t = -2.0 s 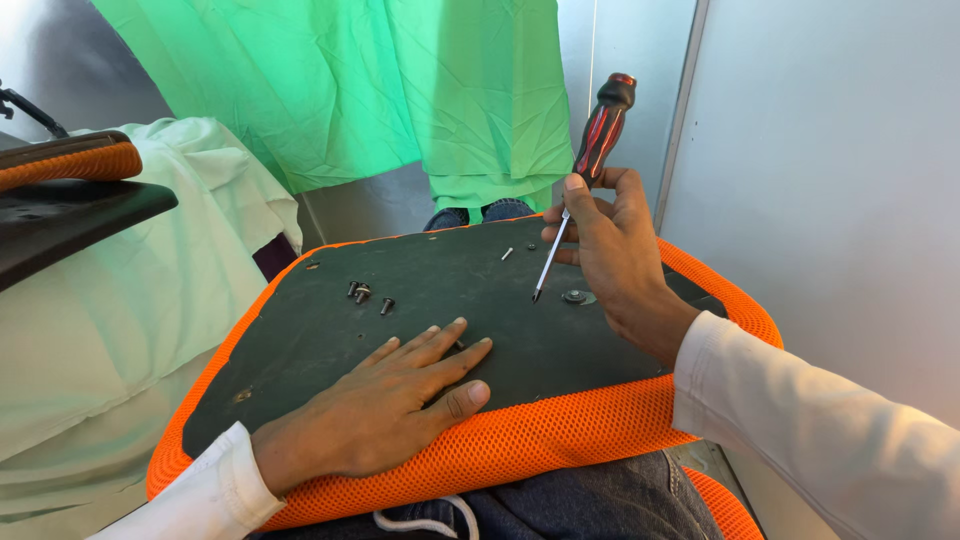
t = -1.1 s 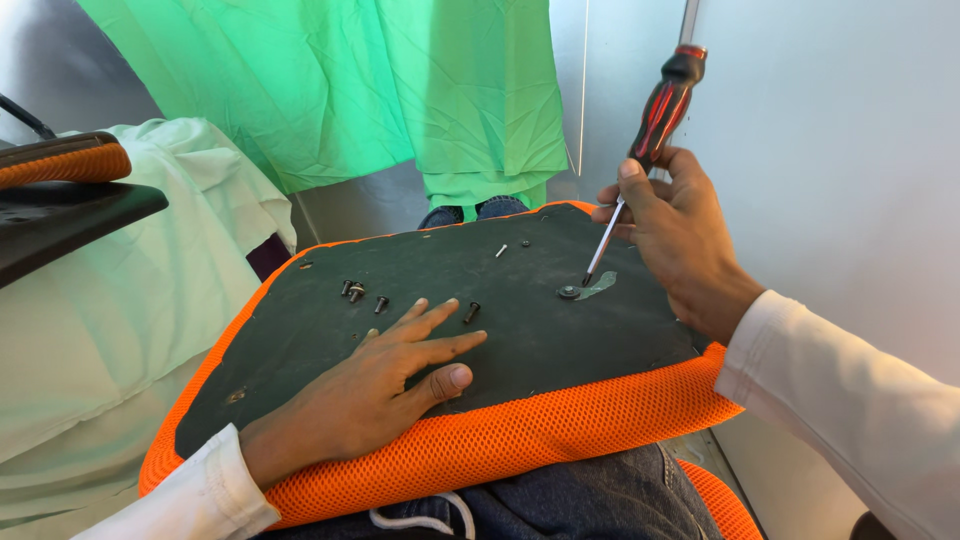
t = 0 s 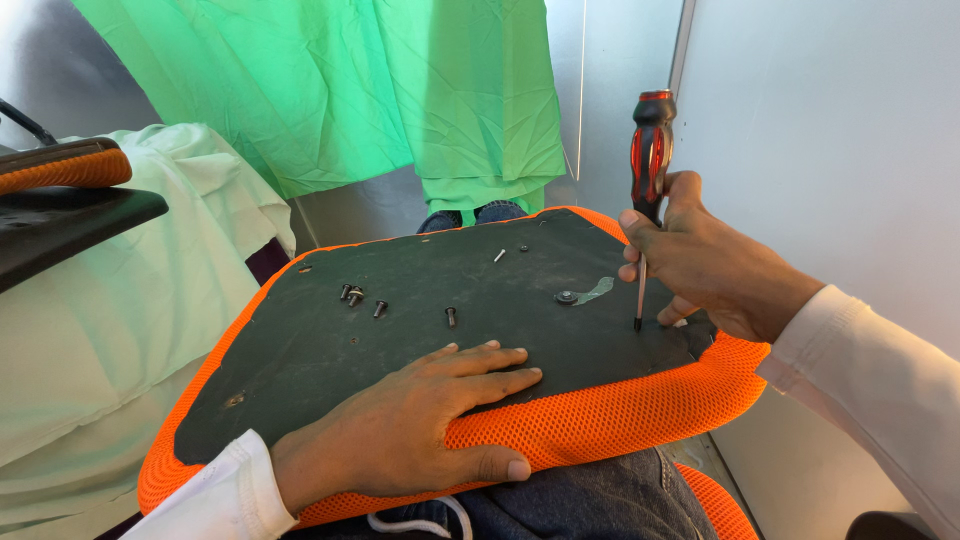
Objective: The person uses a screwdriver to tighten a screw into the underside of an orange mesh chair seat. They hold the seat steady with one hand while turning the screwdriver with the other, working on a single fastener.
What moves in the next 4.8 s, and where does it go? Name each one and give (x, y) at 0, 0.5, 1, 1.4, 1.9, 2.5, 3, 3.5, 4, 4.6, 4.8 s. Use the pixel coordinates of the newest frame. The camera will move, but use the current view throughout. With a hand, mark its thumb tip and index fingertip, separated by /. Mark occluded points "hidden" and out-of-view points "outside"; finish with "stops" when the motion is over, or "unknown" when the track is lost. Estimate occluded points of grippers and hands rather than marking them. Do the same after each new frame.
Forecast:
red and black screwdriver: (646, 204) (661, 205) (659, 205) (674, 214) (688, 193) (674, 196) (684, 226) (689, 279) (680, 268) (691, 255) (692, 255)
right hand: (623, 215)/(648, 203) (624, 215)/(659, 216) (629, 220)/(657, 226) (647, 246)/(662, 242) (666, 228)/(673, 217) (657, 230)/(671, 225) (665, 254)/(677, 250) (674, 338)/(674, 310) (666, 315)/(664, 279) (665, 308)/(680, 279) (670, 307)/(680, 286)

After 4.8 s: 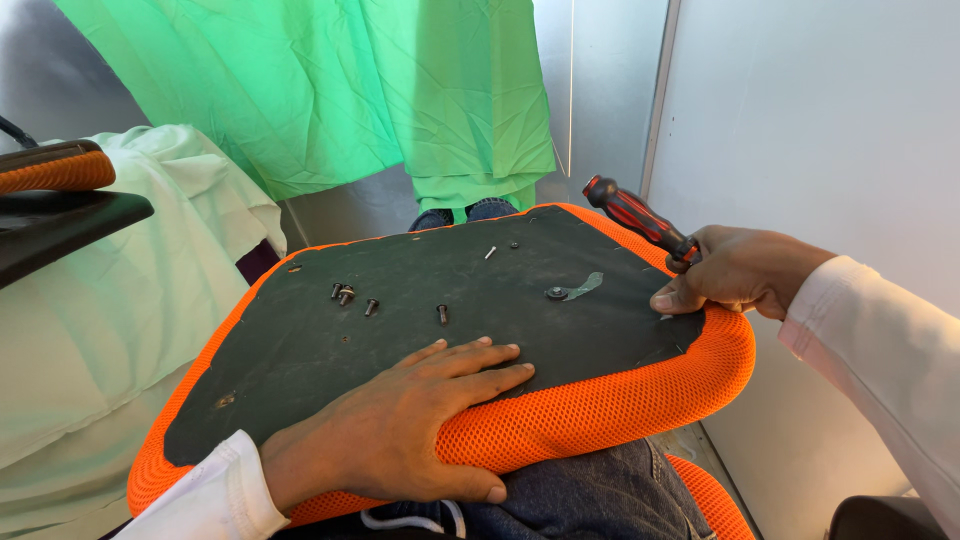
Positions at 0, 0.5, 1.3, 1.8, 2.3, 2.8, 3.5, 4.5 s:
red and black screwdriver: (679, 249) (676, 235) (623, 191) (586, 185) (627, 180) (642, 222) (653, 254) (647, 265)
left hand: (494, 498)/(522, 366) (472, 488)/(518, 377) (433, 492)/(498, 392) (513, 423)/(500, 380) (524, 407)/(517, 374) (385, 337)/(391, 321) (304, 354)/(260, 331) (277, 298)/(260, 287)
right hand: (658, 301)/(668, 280) (635, 247)/(651, 261) (611, 181)/(597, 206) (575, 183)/(567, 191) (613, 167)/(609, 204) (606, 228)/(645, 245) (625, 274)/(634, 282) (623, 287)/(631, 297)

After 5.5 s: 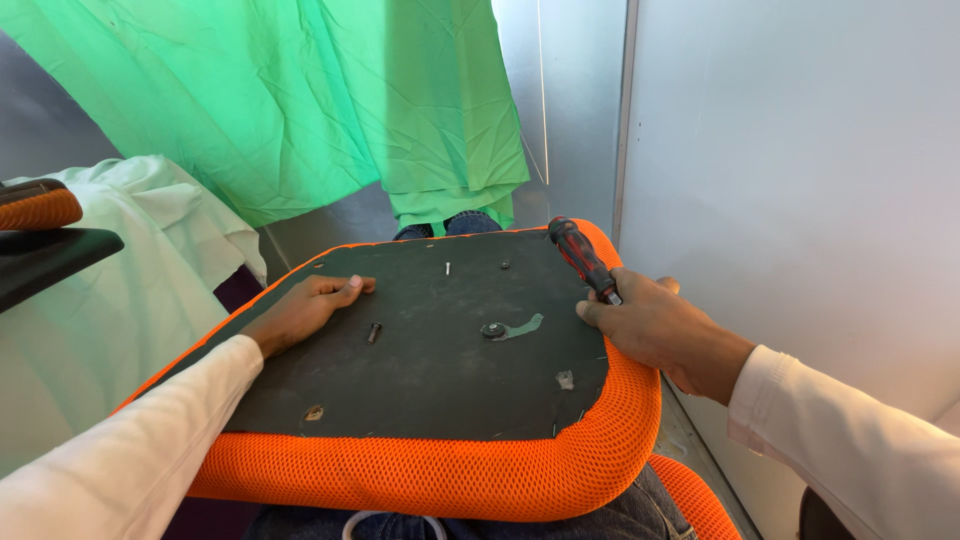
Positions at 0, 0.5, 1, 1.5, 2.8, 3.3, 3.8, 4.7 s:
red and black screwdriver: (605, 287) (568, 236) (512, 191) (492, 198) (488, 213) (501, 212) (495, 210) (467, 216)
screw with round washer: (494, 330) (494, 330) (494, 330) (492, 305) stops
left hand: (362, 278)/(376, 290) (404, 331)/(431, 307) (465, 318)/(481, 289) (486, 307)/(504, 297) (503, 299)/(509, 294) (514, 301)/(497, 306) (498, 295)/(501, 291) (501, 292)/(509, 292)
right hand: (580, 305)/(590, 316) (556, 242)/(576, 262) (508, 194)/(492, 207) (487, 200)/(474, 217) (466, 238)/(481, 209) (467, 226)/(480, 218) (478, 213)/(472, 208) (473, 222)/(469, 213)

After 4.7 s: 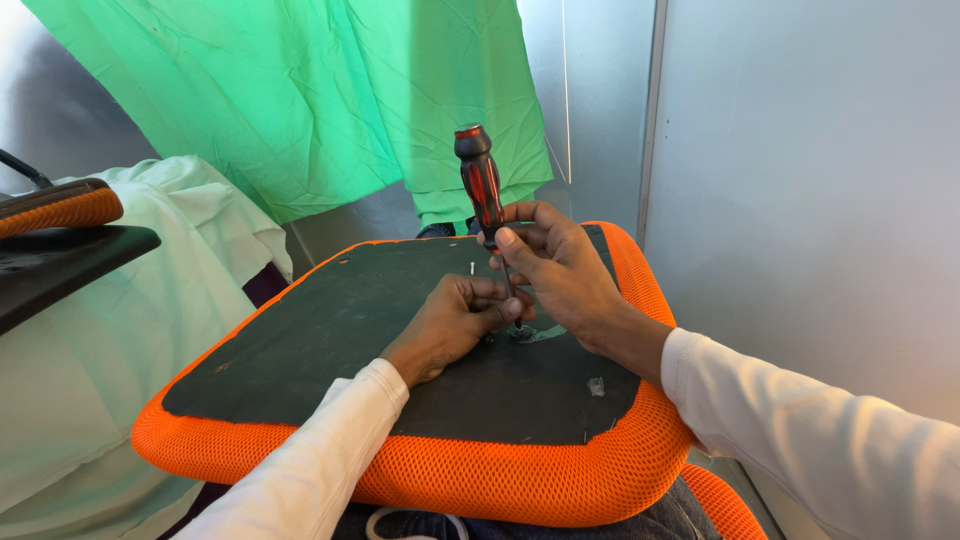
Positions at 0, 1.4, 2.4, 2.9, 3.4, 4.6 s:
red and black screwdriver: (492, 226) (515, 222) (517, 223) (520, 224) (516, 221) (527, 222)
left hand: (526, 305)/(534, 304) (525, 311)/(516, 315) stops

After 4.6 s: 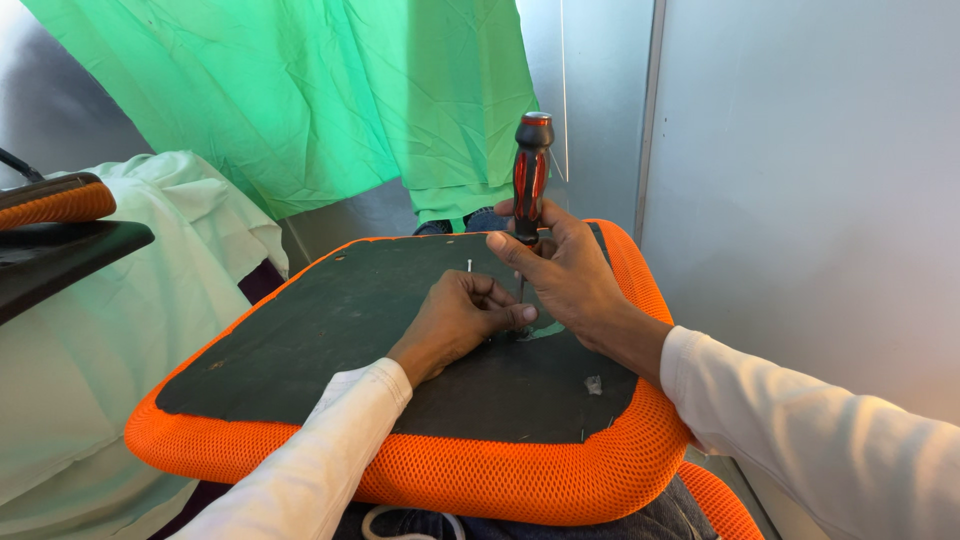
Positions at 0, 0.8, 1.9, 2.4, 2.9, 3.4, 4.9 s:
red and black screwdriver: (526, 219) (507, 219) (504, 218) (507, 217) (513, 217) (495, 223) (505, 219)
right hand: (492, 243)/(500, 219) (510, 222)/(505, 204) stops

